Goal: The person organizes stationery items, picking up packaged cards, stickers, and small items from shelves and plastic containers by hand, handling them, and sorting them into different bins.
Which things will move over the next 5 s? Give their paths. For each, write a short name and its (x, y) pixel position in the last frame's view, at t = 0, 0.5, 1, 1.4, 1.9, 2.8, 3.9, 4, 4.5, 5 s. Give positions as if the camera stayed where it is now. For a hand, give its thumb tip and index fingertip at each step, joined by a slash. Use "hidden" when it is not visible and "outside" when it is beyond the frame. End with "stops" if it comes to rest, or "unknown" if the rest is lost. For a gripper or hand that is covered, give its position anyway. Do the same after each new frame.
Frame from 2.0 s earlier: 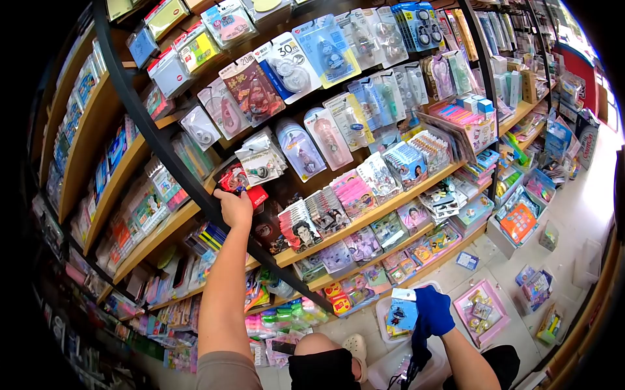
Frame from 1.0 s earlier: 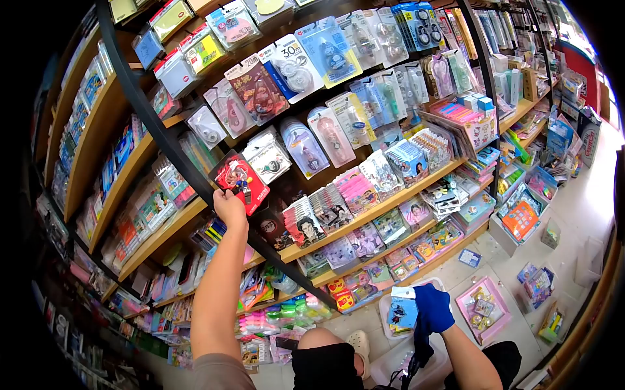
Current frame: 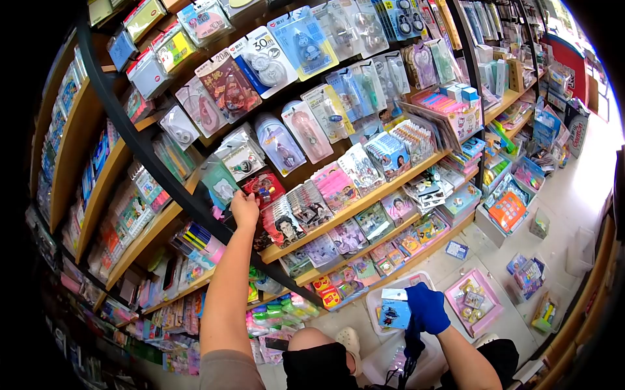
light blue carded character keychain: (394, 310) (393, 312) (392, 312) (391, 312) (392, 312) (392, 314) (392, 316) (393, 316) (394, 324) (388, 315)
left hand: (253, 192)/(252, 196) (251, 196)/(244, 195) (248, 193)/(245, 190) (254, 188)/(251, 188) (254, 191)/(250, 190) (255, 196)/(247, 193) (253, 192)/(243, 196) (259, 197)/(249, 199) (376, 312)/(377, 297) (381, 305)/(386, 299)
right hand: (410, 309)/(406, 296) (410, 309)/(405, 297) (409, 311)/(404, 297) (407, 311)/(404, 296) (408, 310)/(405, 297) (408, 312)/(401, 300) (408, 315)/(403, 300) (408, 320)/(403, 300) (404, 307)/(401, 304) (418, 288)/(420, 285)

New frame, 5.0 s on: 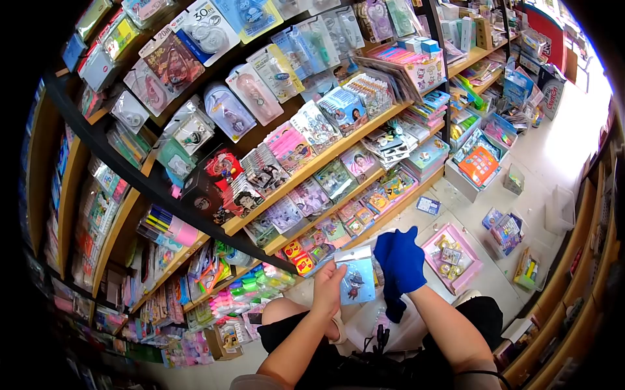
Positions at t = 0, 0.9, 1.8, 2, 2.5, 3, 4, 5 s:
light blue carded character keychain: (355, 277) (363, 297) (353, 289) (345, 282) (337, 274) (341, 264) (346, 250) (174, 168)
dark blue wiping cloth: (399, 263) (393, 280) (403, 275) (379, 293) (377, 297) (379, 296) (379, 293) (393, 285)
left hand: (346, 266)/(351, 260) (353, 283)/(360, 278) (343, 279)/(349, 271) (332, 274)/(336, 265) (320, 267)/(324, 258) (318, 263)/(323, 251) (324, 256)/(327, 243) (153, 163)/(161, 162)
right hand: (385, 245)/(386, 242) (373, 270)/(368, 256) (382, 270)/(388, 262) (359, 291)/(356, 279) (358, 304)/(360, 298) (355, 292)/(361, 285) (355, 283)/(361, 285) (375, 273)/(382, 280)

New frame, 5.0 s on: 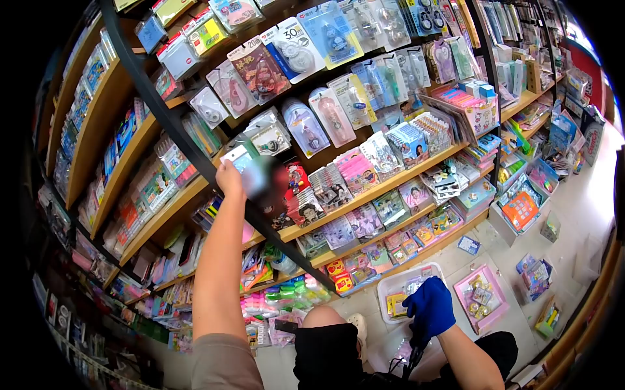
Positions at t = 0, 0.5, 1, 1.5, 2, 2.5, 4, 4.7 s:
dark blue wiping cloth: (430, 308) (431, 305) (429, 305) (441, 300) (461, 304) (446, 304) (461, 309) (437, 327)
yellow cartoon card pack: (395, 305) (395, 305) (395, 305) (395, 305) (395, 305) (398, 298) (441, 317) (417, 301)
left hand: (227, 159)/(234, 160) (223, 151)/(230, 154) (238, 153)/(218, 153) (380, 288)/(382, 284) (389, 306)/(387, 306) (410, 304)/(397, 299) (438, 312)/(442, 305) (418, 301)/(412, 301)
right hand: (416, 295)/(421, 302) (417, 293)/(423, 299) (414, 296)/(420, 299) (426, 301)/(426, 291) (448, 304)/(443, 300) (452, 292)/(436, 292) (438, 305)/(436, 297) (422, 319)/(424, 320)

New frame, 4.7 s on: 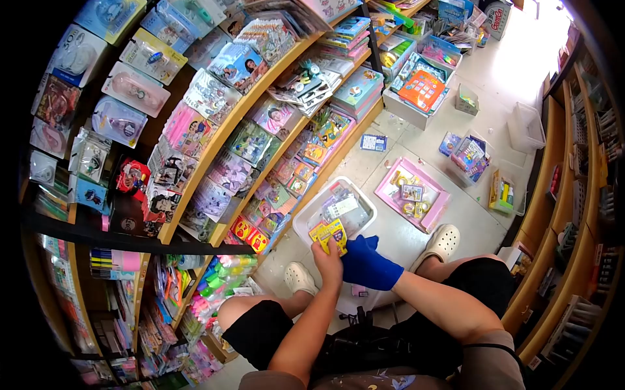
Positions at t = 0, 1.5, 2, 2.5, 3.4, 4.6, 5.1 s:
dark blue wiping cloth: (368, 264) (357, 244) (355, 242) (359, 245) (385, 228) (383, 252) (397, 241)
yellow cartoon card pack: (316, 232) (316, 232) (316, 232) (316, 232) (343, 221) (342, 237) (378, 260)
left hand: (332, 238)/(326, 239) (234, 204)/(236, 202) (230, 209)/(227, 207) (317, 232)/(313, 217) (336, 223)/(336, 214) (336, 224)/(335, 208) (374, 244)/(386, 236)
right hand: (345, 263)/(348, 262) (349, 249)/(352, 240) (349, 250)/(351, 242) (348, 250)/(350, 243) (370, 231)/(375, 226) (365, 243)/(368, 237) (388, 230)/(394, 219)

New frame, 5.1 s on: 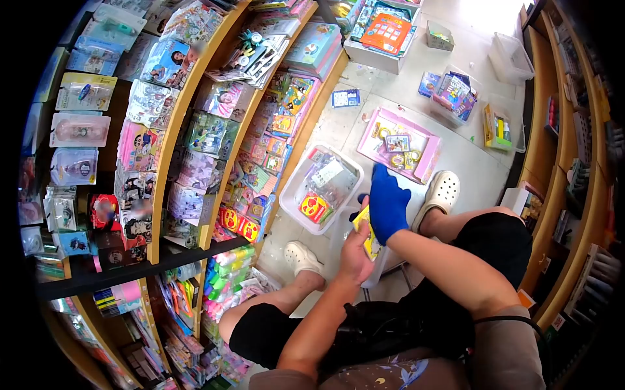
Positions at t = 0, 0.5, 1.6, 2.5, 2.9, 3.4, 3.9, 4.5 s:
dark blue wiping cloth: (387, 205) (370, 220) (360, 215) (370, 207) (381, 214) (380, 210) (374, 218) (367, 218)
yellow cartoon card pack: (367, 232) (292, 225) (232, 188) hidden hidden hidden hidden hidden
red card pack with yellow smiley: (313, 207) (313, 207) (313, 207) (352, 219) (389, 230) (350, 241) (361, 246) (338, 239)
left hand: (357, 217)/(371, 203) (283, 218)/(291, 212) (320, 215)/(306, 198) (357, 215)/(362, 210) (388, 231)/(379, 204) (338, 232)/(332, 234) (356, 221)/(365, 205) (343, 250)/(323, 220)
right hand: (373, 194)/(378, 180) (357, 200)/(356, 206) (362, 213)/(356, 214) (356, 210)/(357, 192) (375, 190)/(366, 202) (371, 185)/(363, 200) (357, 218)/(356, 200) (357, 190)/(346, 205)

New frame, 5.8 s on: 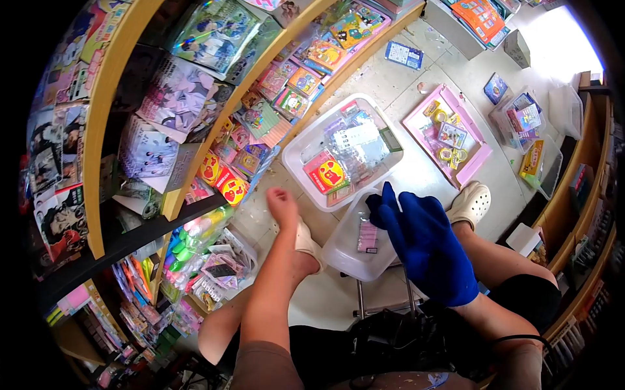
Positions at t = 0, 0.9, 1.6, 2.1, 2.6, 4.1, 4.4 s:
dark blue wiping cloth: (428, 244) (457, 239) (447, 246) (469, 245) (448, 230) (428, 248) (422, 242)
red card pack with yellow smiley: (326, 173) (395, 200) (418, 234) (436, 263) hidden (264, 211) (233, 192)
left hand: (288, 190)/(278, 188) (414, 207)/(393, 181) (491, 272)/(478, 227) (438, 251)/(432, 225) (445, 275)/(454, 240) (262, 216)/(249, 205) (225, 192)/(215, 184)
right hand: (437, 236)/(416, 214) (437, 231)/(436, 206) (471, 227)/(444, 234) (465, 229)/(444, 224) (457, 218)/(441, 218) (443, 229)/(442, 221) (438, 239)/(437, 232)

